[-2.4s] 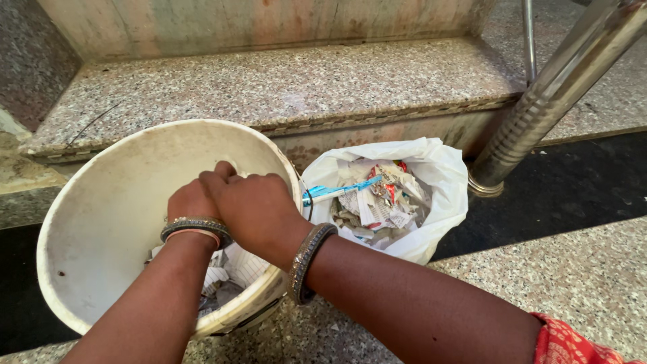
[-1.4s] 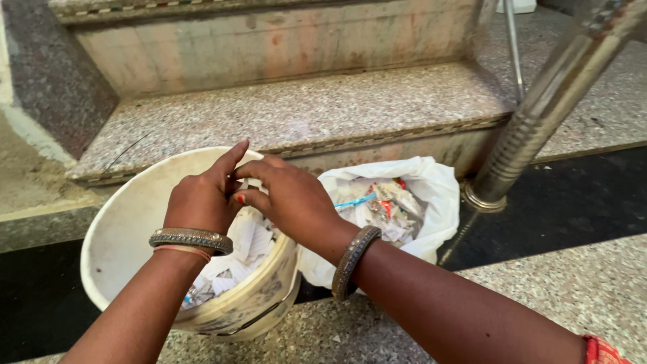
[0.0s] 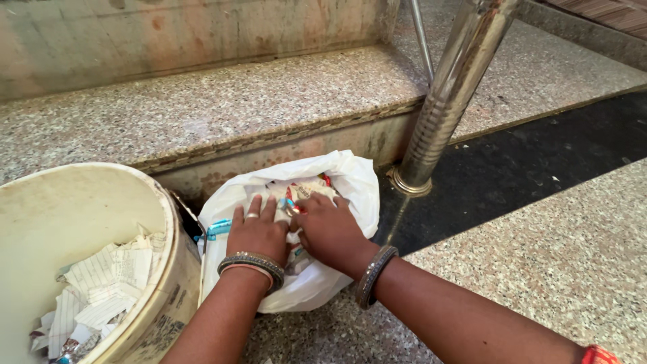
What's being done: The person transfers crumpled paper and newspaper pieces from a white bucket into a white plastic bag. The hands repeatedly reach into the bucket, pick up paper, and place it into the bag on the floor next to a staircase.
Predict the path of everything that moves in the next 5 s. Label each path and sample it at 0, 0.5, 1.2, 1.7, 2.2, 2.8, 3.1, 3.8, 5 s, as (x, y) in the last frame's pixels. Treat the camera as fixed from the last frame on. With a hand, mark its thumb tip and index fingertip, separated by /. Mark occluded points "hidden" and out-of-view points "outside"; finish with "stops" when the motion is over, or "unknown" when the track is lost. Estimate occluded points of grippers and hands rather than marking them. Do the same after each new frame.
crumpled clear plastic wrapper: hidden hidden hidden hidden hidden hidden (64, 278) (83, 266) (272, 189)
left hand: (286, 240)/(287, 220) (195, 196)/(197, 191) (145, 345)/(154, 318) (156, 338)/(161, 319) (159, 342)/(165, 330) (123, 281)/(130, 272) (44, 256)/(61, 239) (87, 298)/(58, 206) (259, 182)/(267, 176)
right hand: (303, 232)/(297, 223) (206, 192)/(197, 177) (112, 327)/(117, 303) (106, 328)/(106, 296) (113, 316)/(113, 302) (67, 272)/(37, 252) (70, 272)/(28, 223) (89, 232)/(88, 202) (293, 187)/(280, 169)

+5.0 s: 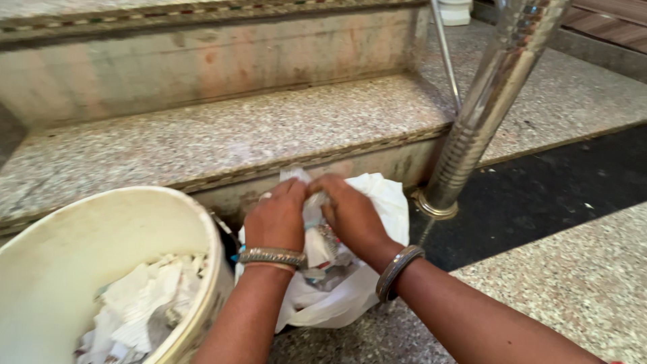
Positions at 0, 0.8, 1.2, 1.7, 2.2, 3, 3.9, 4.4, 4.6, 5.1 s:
white plastic bag: (326, 253) (322, 256) (323, 254) (331, 253) (325, 251) (318, 239) (318, 242) (312, 243) (312, 241) (322, 241)
crumpled clear plastic wrapper: (306, 207) (317, 236) (313, 228) (312, 229) (308, 228) (305, 215) (308, 218) (323, 228) (322, 221) (322, 219)
left hand: (295, 200)/(301, 195) (314, 273)/(318, 263) (279, 235)/(279, 231) (278, 216)/(287, 202) (284, 266)/(277, 242) (317, 263)/(311, 258) (332, 236)/(333, 220) (356, 275)/(360, 249) (354, 269)/(357, 247) (259, 214)/(259, 197)
right hand: (325, 206)/(314, 189) (329, 266)/(314, 245) (302, 283)/(296, 250) (311, 268)/(311, 247) (307, 287)/(305, 262) (320, 254)/(317, 236) (360, 221)/(370, 185) (391, 212)/(382, 187) (374, 219)/(368, 189) (273, 195)/(257, 158)

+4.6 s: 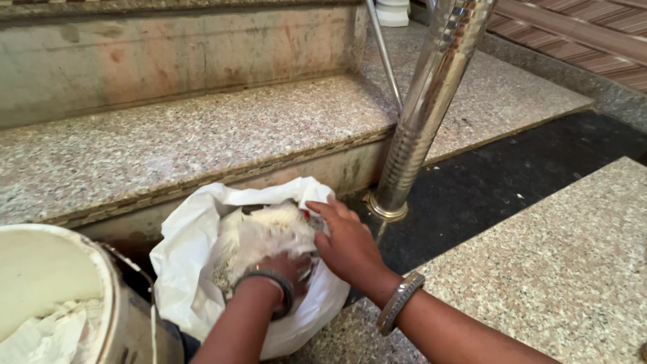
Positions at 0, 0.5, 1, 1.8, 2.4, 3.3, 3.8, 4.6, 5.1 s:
bunch of white paper pieces: hidden hidden hidden (66, 331) outside (241, 242) (281, 256) (273, 256) (275, 251)
left hand: (305, 288)/(308, 262) (174, 247)/(175, 225) outside/(13, 325) outside outside (234, 237)/(235, 222) (289, 280)/(271, 252) (272, 267)/(265, 242) (93, 280)/(94, 237)
right hand: (320, 234)/(313, 201) (189, 223)/(163, 180) outside outside outside (256, 231)/(231, 210) (294, 277)/(277, 248) (280, 258)/(263, 235) (87, 284)/(64, 237)

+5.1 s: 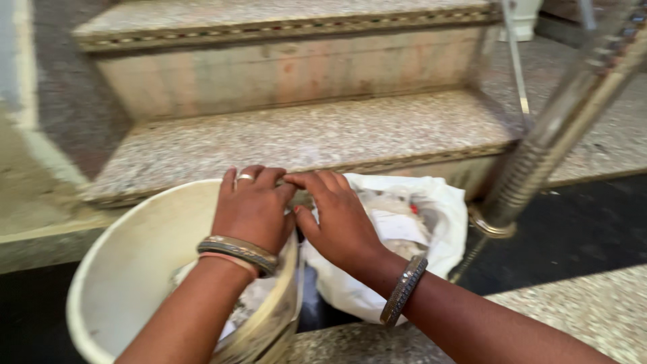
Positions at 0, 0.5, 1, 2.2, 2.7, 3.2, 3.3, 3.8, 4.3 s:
bunch of torn lined paper: hidden (232, 258) (220, 253) (231, 216) (326, 200) (382, 214) (386, 220) (391, 228) (381, 233)
left hand: (290, 214)/(293, 187) (223, 291)/(235, 279) (249, 293)/(258, 275) (240, 222)/(244, 203) (323, 194)/(316, 184) (365, 214)/(371, 204) (365, 222)/(374, 212) (386, 248)/(383, 214) (384, 267)/(377, 237)
right hand: (299, 212)/(291, 180) (245, 273)/(243, 269) (226, 257)/(225, 240) (244, 236)/(244, 190) (332, 203)/(334, 191) (393, 224)/(385, 205) (397, 229)/(388, 208) (399, 252)/(395, 209) (391, 266)/(386, 236)

